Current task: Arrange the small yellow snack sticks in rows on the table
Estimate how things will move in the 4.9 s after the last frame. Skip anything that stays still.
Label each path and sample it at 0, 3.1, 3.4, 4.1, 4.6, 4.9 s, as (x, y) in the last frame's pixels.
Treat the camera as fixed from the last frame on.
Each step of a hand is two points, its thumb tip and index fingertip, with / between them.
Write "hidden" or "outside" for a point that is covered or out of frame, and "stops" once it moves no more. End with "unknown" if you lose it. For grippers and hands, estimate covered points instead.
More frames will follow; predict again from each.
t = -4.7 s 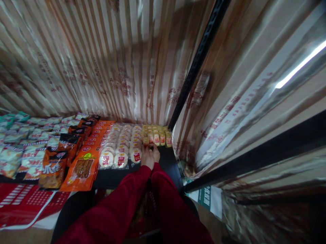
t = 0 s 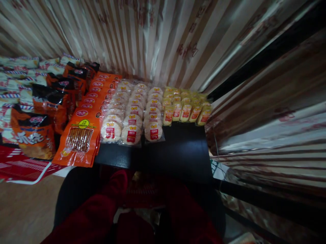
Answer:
small yellow snack stick packet: hidden (148, 190) (150, 193) (153, 189) (159, 184) (163, 181)

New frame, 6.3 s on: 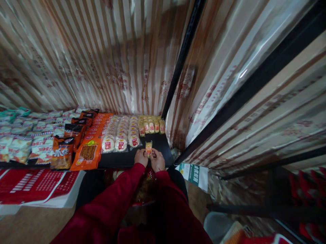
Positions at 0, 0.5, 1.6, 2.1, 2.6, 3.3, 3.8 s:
small yellow snack stick packet: (149, 148) (150, 143) (150, 136) (149, 132) stops
left hand: (145, 154)/(147, 151) (148, 149)/(148, 146) (149, 139)/(149, 137) (148, 136)/(148, 133) (148, 136)/(147, 133) (147, 136)/(148, 133) (148, 141)/(149, 139)
right hand: (152, 155)/(151, 149) (153, 150)/(152, 144) (152, 141)/(151, 136) (151, 137)/(150, 132) (150, 138)/(149, 132) (149, 139)/(148, 132) (149, 142)/(148, 138)

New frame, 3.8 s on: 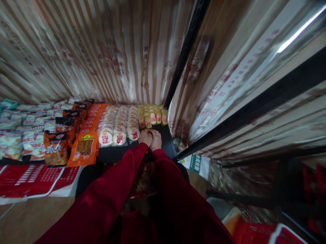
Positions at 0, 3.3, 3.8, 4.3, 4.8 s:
small yellow snack stick packet: hidden hidden (145, 177) (146, 172) (146, 161)

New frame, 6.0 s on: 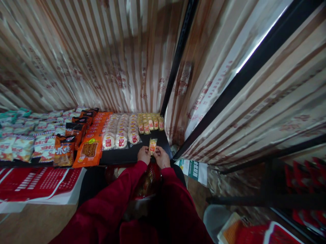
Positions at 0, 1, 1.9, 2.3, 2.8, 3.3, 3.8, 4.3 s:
small yellow snack stick packet: (153, 146) (156, 137) (155, 129) (153, 129) stops
left hand: (150, 153)/(149, 149) (153, 144)/(155, 140) (153, 136)/(154, 131) (152, 135)/(153, 130) (151, 135)/(150, 130) (150, 135)/(150, 131) (151, 138)/(152, 135) (149, 147)/(151, 145)
right hand: (154, 153)/(154, 148) (157, 145)/(158, 138) (155, 136)/(156, 130) (155, 135)/(156, 128) (154, 136)/(153, 130) (154, 137)/(152, 130) (154, 138)/(152, 133) (152, 147)/(150, 143)

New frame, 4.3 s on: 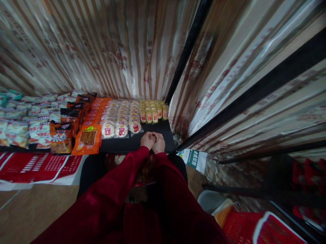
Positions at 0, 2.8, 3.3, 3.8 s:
small yellow snack stick packet: hidden hidden (136, 171) (139, 164)
right hand: (154, 137)/(152, 133) (134, 173)/(135, 168) (137, 171)/(136, 168) (142, 170)/(141, 164)

